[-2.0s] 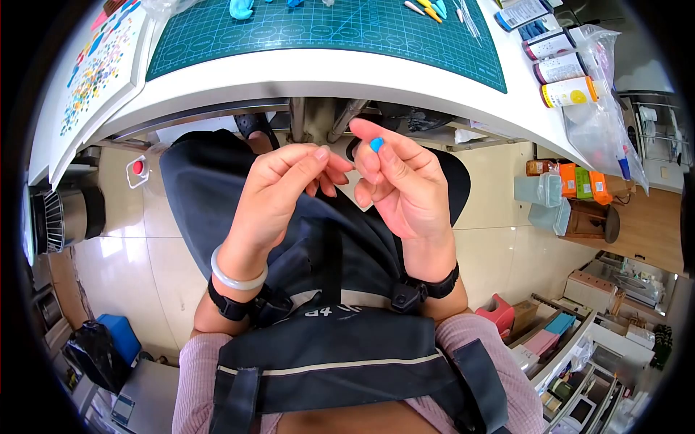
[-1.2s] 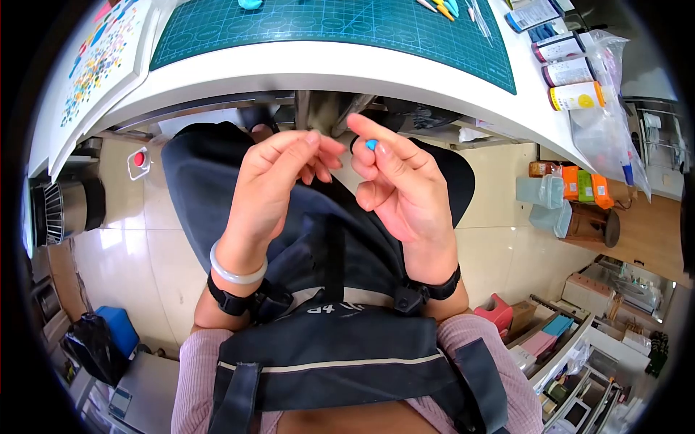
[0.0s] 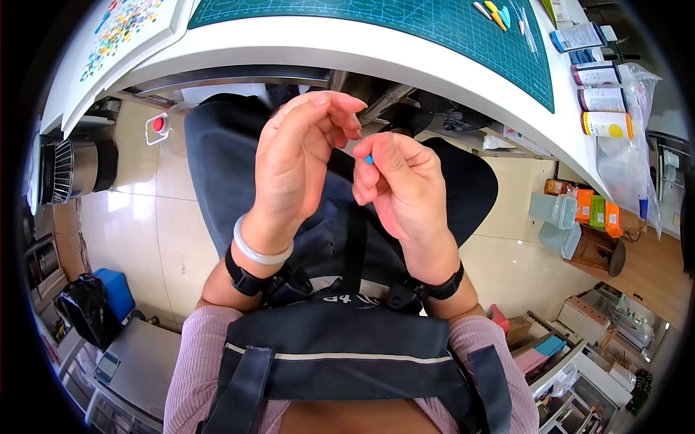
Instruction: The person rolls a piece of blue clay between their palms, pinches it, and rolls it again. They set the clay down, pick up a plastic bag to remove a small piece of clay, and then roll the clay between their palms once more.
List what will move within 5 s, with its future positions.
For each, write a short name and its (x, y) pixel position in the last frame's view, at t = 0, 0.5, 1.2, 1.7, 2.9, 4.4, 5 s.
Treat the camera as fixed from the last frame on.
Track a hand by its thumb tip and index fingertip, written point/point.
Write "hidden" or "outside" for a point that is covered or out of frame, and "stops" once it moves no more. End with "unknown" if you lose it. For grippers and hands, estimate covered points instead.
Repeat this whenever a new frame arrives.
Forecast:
small blue clay piece: (369, 159) (365, 160) (391, 135) (397, 136) (301, 132) (312, 41) hidden
left hand: (314, 94)/(352, 100) (312, 92)/(350, 98) (327, 97)/(362, 105) (326, 100)/(357, 112) (240, 46)/(334, 22) (287, 15)/outside (282, 2)/outside
right hand: (381, 141)/(351, 136) (369, 162)/(347, 140) (410, 127)/(380, 106) (414, 131)/(388, 109) (309, 146)/(294, 116) (288, 174)/(321, 61) (349, 129)/(350, 77)

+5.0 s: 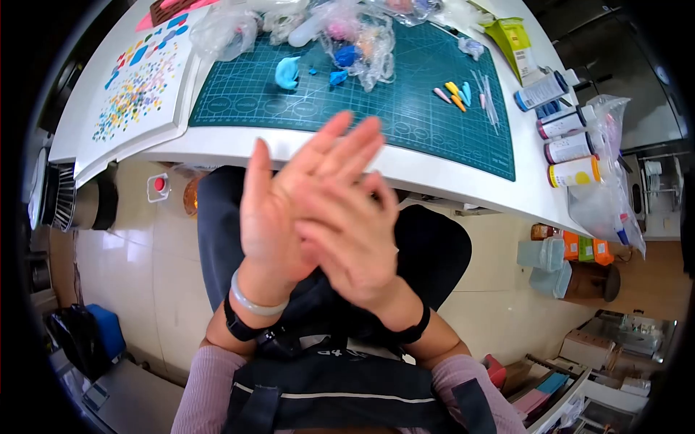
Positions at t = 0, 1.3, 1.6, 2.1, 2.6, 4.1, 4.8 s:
small blue clay piece: hidden (295, 267) (296, 260) (298, 249) hidden (264, 254) (290, 238)
left hand: (263, 135)/(347, 111) (244, 175)/(309, 133) (260, 182)/(326, 141) (242, 171)/(312, 126) (221, 194)/(290, 130) unknown
right hand: (320, 238)/(316, 203) (274, 326)/(296, 218) (269, 313)/(289, 206) (291, 307)/(329, 188) (270, 312)/(286, 202) (261, 329)/(269, 227) (274, 300)/(303, 191)

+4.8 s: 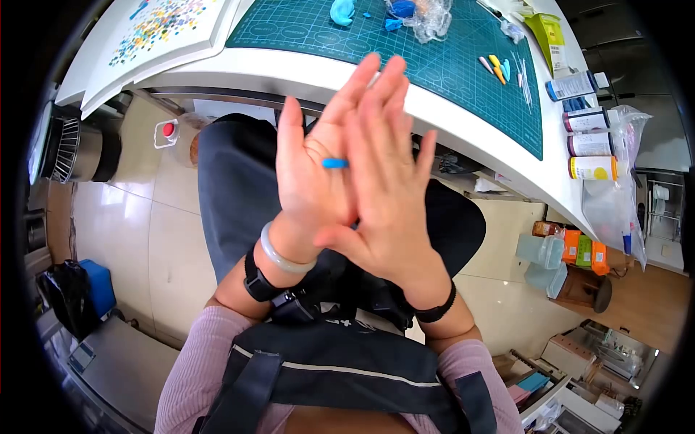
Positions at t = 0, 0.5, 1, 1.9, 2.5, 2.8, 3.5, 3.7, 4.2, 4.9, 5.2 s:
small blue clay piece: (336, 163) (282, 186) (313, 167) (332, 182) (342, 185) (315, 173) (297, 179) (274, 186) (299, 168) (331, 158) (383, 161)
left hand: (284, 91)/(369, 55) (209, 85)/(284, 22) (277, 88)/(361, 50) (297, 100)/(371, 67) (296, 100)/(373, 66) (250, 93)/(327, 40) (242, 105)/(329, 41) (203, 91)/(267, 27) (251, 94)/(335, 40) (268, 95)/(374, 52) (364, 156)/(381, 132)
right hand: (304, 234)/(359, 113) (278, 293)/(295, 172) (293, 226)/(338, 123) (314, 220)/(329, 143) (338, 193)/(337, 169) (306, 224)/(341, 122) unknown

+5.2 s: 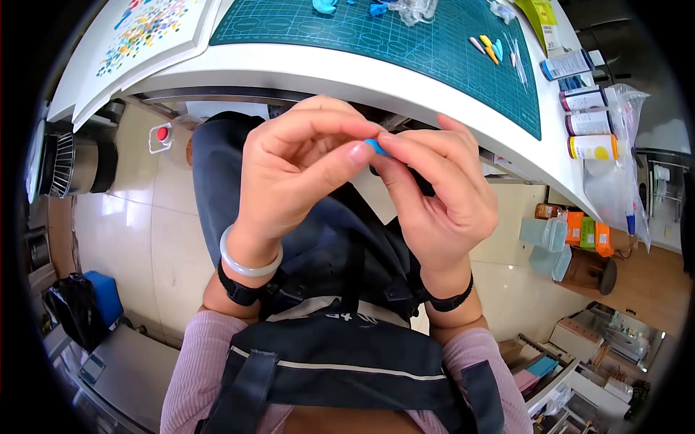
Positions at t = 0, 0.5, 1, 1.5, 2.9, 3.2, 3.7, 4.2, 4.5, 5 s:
small blue clay piece: (376, 146) (376, 154) (377, 158) (374, 165) hidden (513, 60) stops
light blue clay lump: (324, 5) (324, 5) (324, 5) (324, 5) (324, 5) (324, 5) (324, 5) outside outside outside
blue clay scrap: (378, 9) (378, 9) (378, 9) (378, 9) (378, 9) (378, 9) (389, 3) outside outside outside
plastic wrap with dark blue clay: outside outside outside outside outside outside outside outside outside (382, 0)
right hand: (378, 151)/(390, 132) (383, 171)/(406, 146) (386, 176)/(406, 147) (391, 173)/(409, 152) (489, 22)/(495, 28) outside outside outside outside outside

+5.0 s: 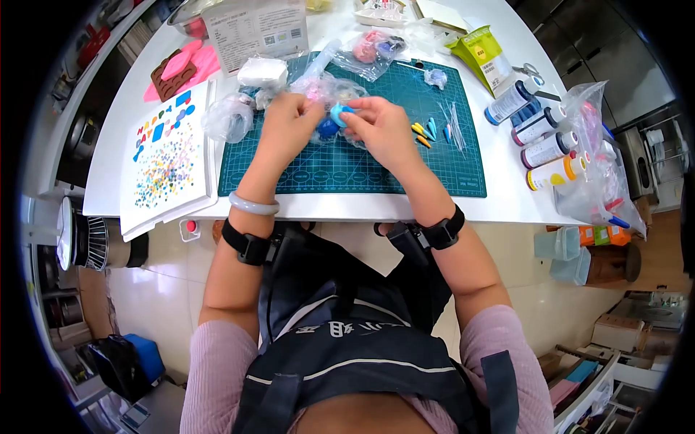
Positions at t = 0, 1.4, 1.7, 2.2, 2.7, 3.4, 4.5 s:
light blue clay lump: (340, 115) (344, 142) (336, 170) (315, 173) (321, 176) (337, 166) hidden
plastic wrap with dark blue clay: (329, 119) (351, 124) (338, 142) (324, 150) (329, 152) (340, 153) (397, 122)
left hand: (321, 107)/(311, 107) (311, 129)/(323, 124) (324, 136)/(346, 129) (301, 138)/(316, 128) (312, 146)/(320, 130) (339, 158)/(344, 140) (313, 166)/(331, 165)
right hand: (343, 110)/(346, 102) (352, 126)/(357, 112) (340, 156)/(338, 136) (380, 131)/(376, 116) (402, 132)/(407, 105) (344, 166)/(348, 144) (361, 63)/(368, 89)

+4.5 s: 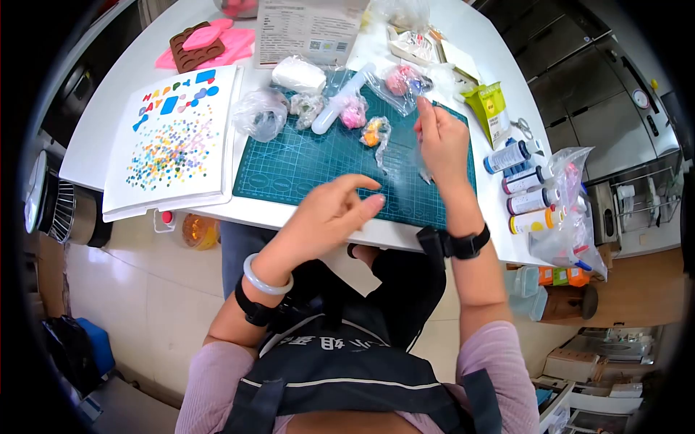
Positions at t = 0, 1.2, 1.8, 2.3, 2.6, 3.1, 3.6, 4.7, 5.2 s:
plastic wrap with dark blue clay: (424, 161) (425, 126) stops
lavender clay in plastic wrap: hidden (457, 119) (357, 184) (367, 170) (363, 161) (354, 162) (360, 171) (359, 176) (358, 168)
left hand: (373, 190)/(375, 191) (312, 172)/(309, 167) (363, 188)/(362, 165) (357, 176)/(358, 154) (346, 165)/(345, 150) (319, 153)/(319, 136) (342, 169)/(342, 145) (339, 165)/(353, 151) (340, 170)/(342, 147)
right hand: (418, 103)/(414, 127) (448, 120)/(452, 115) (372, 183)/(367, 171) (387, 163)/(374, 159) (395, 167)/(388, 160) (375, 200)/(381, 191) (365, 176)/(366, 174) (364, 165)/(367, 157) (353, 179)/(355, 166)

